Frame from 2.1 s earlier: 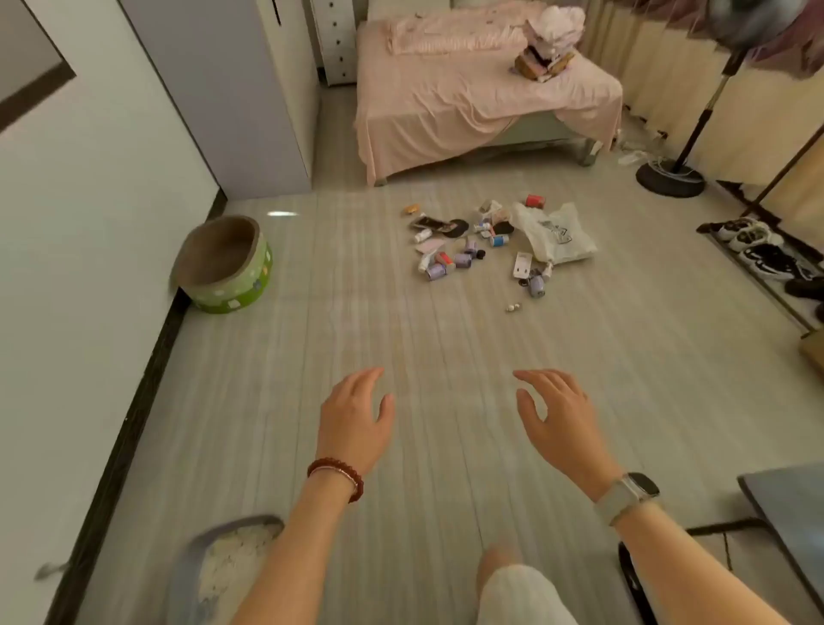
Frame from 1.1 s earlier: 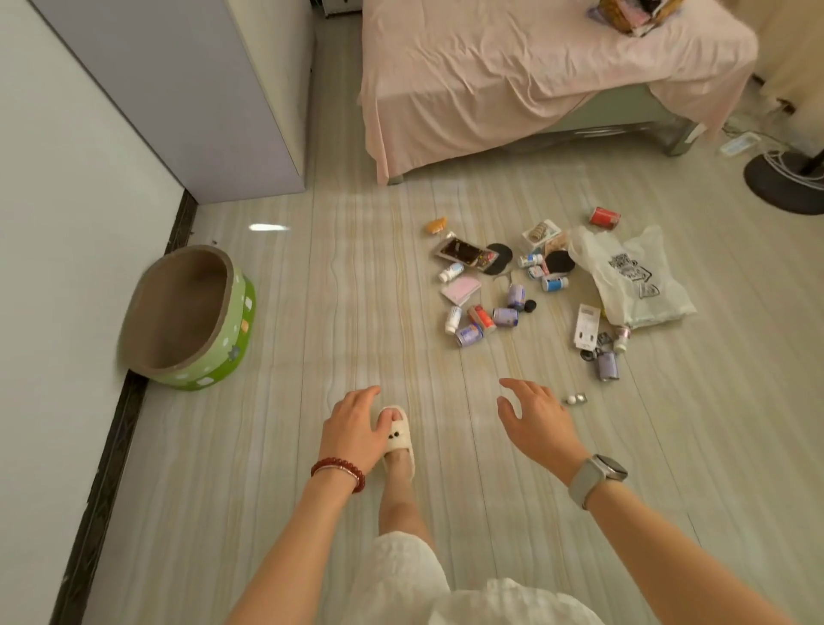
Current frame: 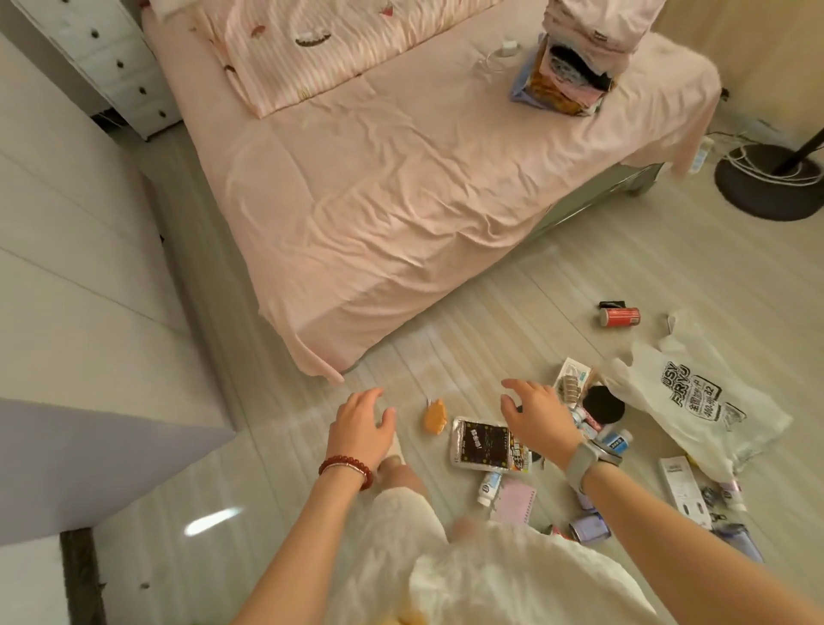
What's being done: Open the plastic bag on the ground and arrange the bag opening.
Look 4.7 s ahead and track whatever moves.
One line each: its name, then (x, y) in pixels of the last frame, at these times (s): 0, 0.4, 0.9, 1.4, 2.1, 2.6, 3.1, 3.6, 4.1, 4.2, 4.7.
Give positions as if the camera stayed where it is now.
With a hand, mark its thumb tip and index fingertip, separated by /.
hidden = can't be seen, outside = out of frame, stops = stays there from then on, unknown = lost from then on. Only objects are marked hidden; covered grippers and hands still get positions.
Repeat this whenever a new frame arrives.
white printed plastic bag: (698, 393) (698, 393) (698, 393) (698, 393) (698, 393) (698, 393) (694, 388) (712, 382) (714, 381) (714, 379) (707, 348)
left hand: (388, 404)/(383, 386) (404, 216)/(408, 212) (591, 179)/(594, 179) outside (795, 321)/(798, 338) (677, 356)/(679, 380) (676, 342)/(677, 370) (720, 370)/(714, 366) (712, 360)/(709, 357) (709, 359)/(711, 352) (698, 348)/(698, 364)
right hand: (503, 393)/(501, 379) (497, 256)/(506, 256) (642, 247)/(647, 258) (821, 249)/(820, 265) (721, 324)/(715, 338) (618, 361)/(631, 372) (648, 367)/(643, 367) (696, 359)/(701, 367) (691, 352)/(695, 365) (679, 361)/(685, 370) (687, 365)/(694, 366)

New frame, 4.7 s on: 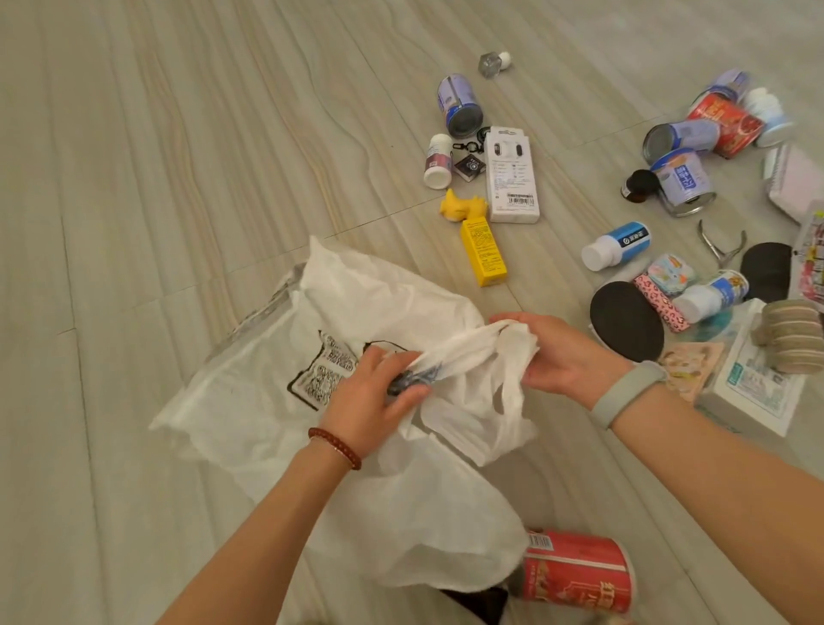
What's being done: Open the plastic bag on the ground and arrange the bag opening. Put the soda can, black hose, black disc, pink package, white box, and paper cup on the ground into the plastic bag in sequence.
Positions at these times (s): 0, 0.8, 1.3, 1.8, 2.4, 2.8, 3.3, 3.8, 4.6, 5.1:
white printed plastic bag: (354, 406) (397, 426) (412, 401) (423, 368) (411, 402) (411, 412) (408, 419) (420, 410) (429, 377) (426, 382)
red soda can: (574, 571) (574, 571) (574, 571) (574, 571) (574, 571) (574, 571) (574, 571) (574, 571) (561, 561) (455, 355)
left hand: (432, 385)/(421, 355) (387, 347)/(398, 360) (389, 386)/(386, 342) (357, 365)/(367, 346) (377, 370)/(370, 367) (395, 382)/(397, 354) (364, 341)/(373, 365) (375, 340)/(367, 348) (387, 347)/(371, 324) (384, 349)/(381, 335)
right hand: (484, 338)/(482, 324) (485, 360)/(467, 331) (502, 317)/(499, 310) (472, 379)/(454, 353) (508, 333)/(503, 327) (491, 348)/(481, 343) (450, 389)/(455, 330) (482, 323)/(467, 313) (545, 583)/(516, 504) (445, 331)/(479, 327)

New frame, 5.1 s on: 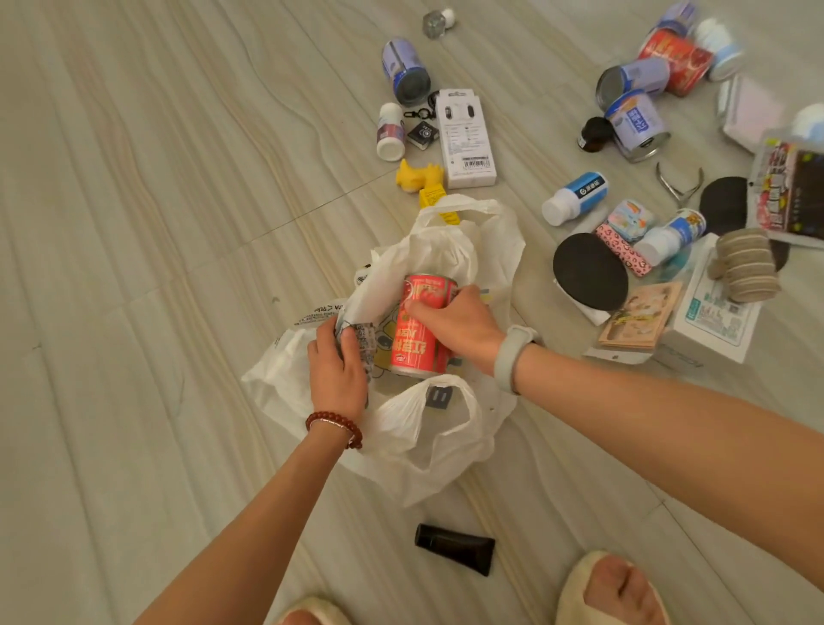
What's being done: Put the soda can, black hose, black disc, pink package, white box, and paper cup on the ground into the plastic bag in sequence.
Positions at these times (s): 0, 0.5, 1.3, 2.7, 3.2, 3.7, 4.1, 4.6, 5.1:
white printed plastic bag: (399, 354) (391, 326) (385, 331) (429, 297) (411, 341) (384, 343) (380, 342) (355, 333) (355, 333)
red soda can: (422, 325) (376, 296) stops
black squeeze tube: (456, 548) (456, 548) (463, 331) (391, 312) (391, 312) (391, 312) (391, 312) hidden hidden
black oval disc: (590, 271) (590, 271) (590, 271) (597, 259) (403, 331) (358, 333) stops
pink illustrated package: (640, 316) (640, 316) (640, 316) (642, 310) (496, 301) (422, 314) (393, 348) stops
white box with teal print: (715, 307) (715, 307) (715, 307) (715, 307) (715, 307) (715, 307) (715, 307) (715, 307) (697, 306)
striped brown paper cup: (745, 264) (745, 264) (745, 264) (745, 264) (745, 264) (745, 264) (745, 264) (745, 264) (766, 296)
left hand: (346, 326)/(344, 313) (349, 333)/(310, 299) (369, 361)/(315, 308) (588, 248)/(575, 243) (407, 301)/(408, 282) (343, 272)/(339, 259) (347, 254)/(337, 245) (648, 241)/(615, 218) (724, 329)/(676, 246)
right hand: (405, 300)/(443, 294) (461, 436)/(467, 426) (465, 350)/(474, 331) (639, 336)/(631, 334) (542, 319)/(521, 321) (470, 316)/(462, 315) (448, 316)/(433, 299) (694, 211)/(690, 186) (745, 250)/(729, 250)

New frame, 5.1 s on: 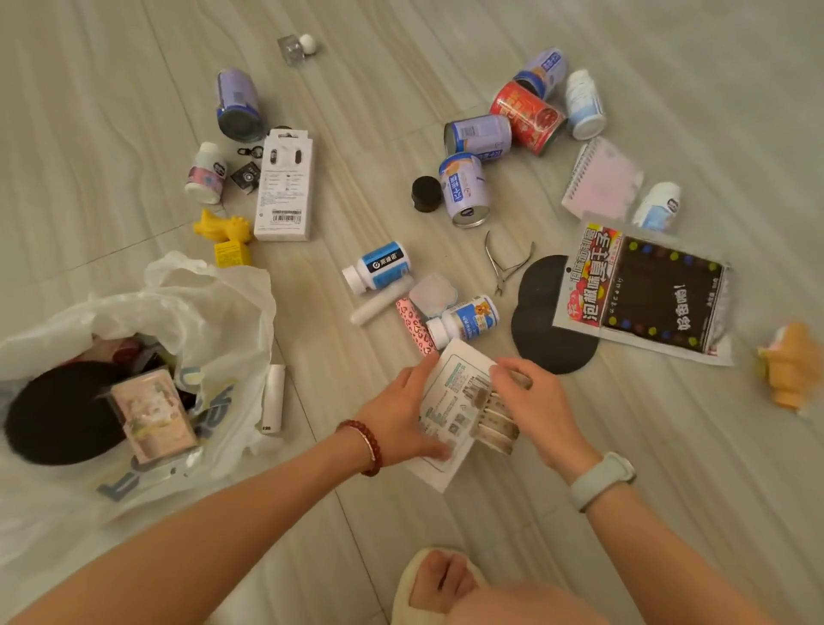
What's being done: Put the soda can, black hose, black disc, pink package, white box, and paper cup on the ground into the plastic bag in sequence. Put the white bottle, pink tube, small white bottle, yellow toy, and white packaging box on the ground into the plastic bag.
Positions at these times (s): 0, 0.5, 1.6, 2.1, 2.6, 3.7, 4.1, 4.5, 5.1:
white printed plastic bag: (129, 412) (129, 412) (129, 412) (129, 412) (18, 382) (113, 399) stops
white box with teal print: (448, 412) (392, 399) (72, 408) (93, 416) stops
striped brown paper cup: (500, 419) (474, 398) (135, 341) (143, 346) (143, 346) (143, 346) (143, 346) hidden hidden
white bottle with blue and black label: (377, 267) (377, 267) (377, 267) (377, 267) (377, 267) (377, 267) (366, 270) (296, 246) (139, 352)
short white stick tube: (272, 398) (272, 398) (272, 398) (272, 398) (272, 398) (272, 398) (215, 374) (130, 338) hidden
left hand: (452, 448)/(439, 345) (378, 436)/(387, 338) (66, 461)/(29, 429) (150, 490)/(125, 471) outside (240, 355)/(229, 341) (285, 384)/(267, 380) (132, 342)/(133, 302) (45, 391)/(56, 367)
right hand: (490, 364)/(487, 357) (468, 341)/(458, 354) (105, 362)/(121, 330) (247, 420)/(215, 393) outside/(53, 358) (357, 300)/(345, 255) (367, 279)/(354, 251) (263, 249)/(281, 215) (132, 372)/(128, 355)

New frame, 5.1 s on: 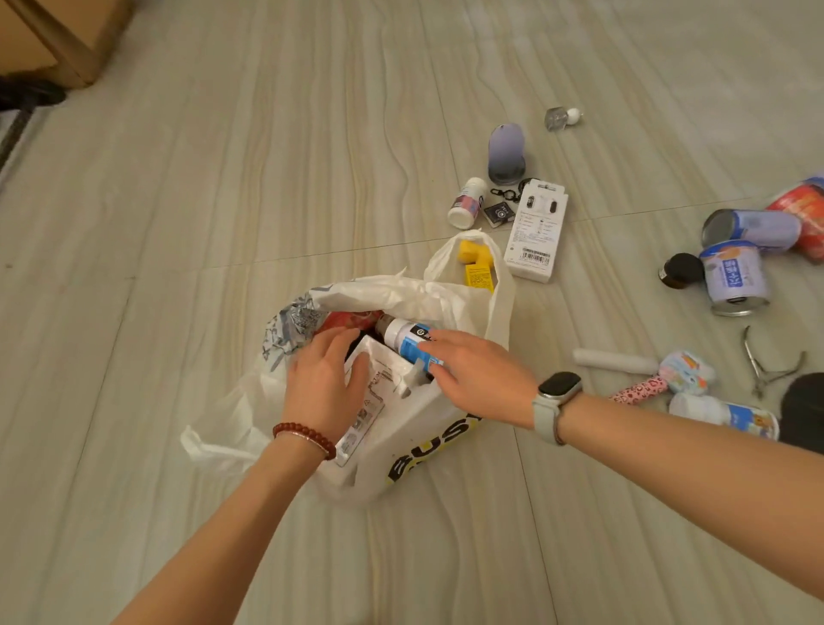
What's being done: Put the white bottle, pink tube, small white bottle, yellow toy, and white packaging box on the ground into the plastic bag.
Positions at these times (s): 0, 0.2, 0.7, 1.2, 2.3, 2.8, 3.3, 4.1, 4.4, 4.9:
white bottle with blue and black label: (412, 340) (451, 354) stops
slim translucent white tube: (615, 361) (615, 361) (618, 358) (706, 300) (426, 344) hidden hidden hidden hidden hidden
pink leopard-print tube: (640, 390) (640, 390) (640, 390) (644, 391) (385, 340) hidden hidden hidden hidden hidden
small pastel patterned case: (686, 372) (686, 372) (686, 372) (686, 372) (686, 372) (686, 372) (695, 374) (444, 310) (325, 345) hidden
white bottle with blue and orange label: (725, 416) (725, 416) (725, 416) (725, 416) (725, 416) (717, 414) (727, 430) (546, 317) (414, 332) (355, 315)
left hand: (366, 350)/(357, 331) (422, 339)/(421, 321) (583, 417)/(584, 390) (626, 397)/(611, 383) (357, 329)/(352, 327) (570, 391)/(569, 378) (694, 370)/(700, 334) (464, 319)/(454, 280) (333, 345)/(331, 322) (306, 333)/(284, 323)
right hand: (433, 357)/(418, 340) (531, 342)/(505, 320) (630, 366)/(620, 338) (691, 318)/(686, 311) (433, 334)/(414, 305) (708, 433)/(708, 396) (708, 441)/(724, 406) (535, 339)/(543, 286) (419, 350)/(417, 305) (364, 321)/(361, 286)

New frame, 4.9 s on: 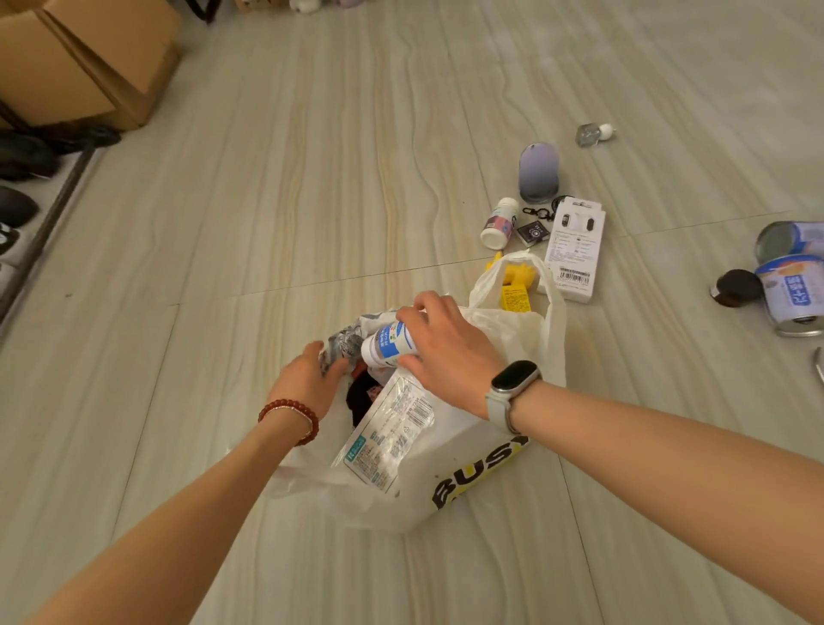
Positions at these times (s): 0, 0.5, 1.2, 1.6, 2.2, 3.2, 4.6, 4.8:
white printed plastic bag: (412, 419) (412, 415) (406, 398) (406, 398) (406, 398) (406, 398) (363, 380) (388, 396)
white bottle with blue and orange label: (393, 341) (367, 361) (367, 361) (367, 361) (367, 361) hidden hidden hidden
small yellow box: (515, 299) (515, 299) (515, 299) (520, 304) (536, 262) (359, 403) (309, 356) (309, 356)
flat white retail packaging box: (574, 249) (574, 249) (574, 249) (573, 246) (586, 279) (474, 420) (384, 386) hidden
left hand: (343, 358)/(321, 349) (321, 331)/(313, 319) (523, 251)/(514, 252) (540, 309)/(499, 291) (557, 257)/(533, 234) (363, 386)/(350, 357) (311, 387)/(306, 397) (385, 399)/(374, 405)
right hand: (402, 347)/(398, 312) (398, 342)/(392, 328) (586, 261)/(593, 255) (554, 269)/(598, 270) (575, 324)/(614, 312) (527, 406)/(502, 384) (464, 387)/(480, 391) (513, 425)/(523, 428)

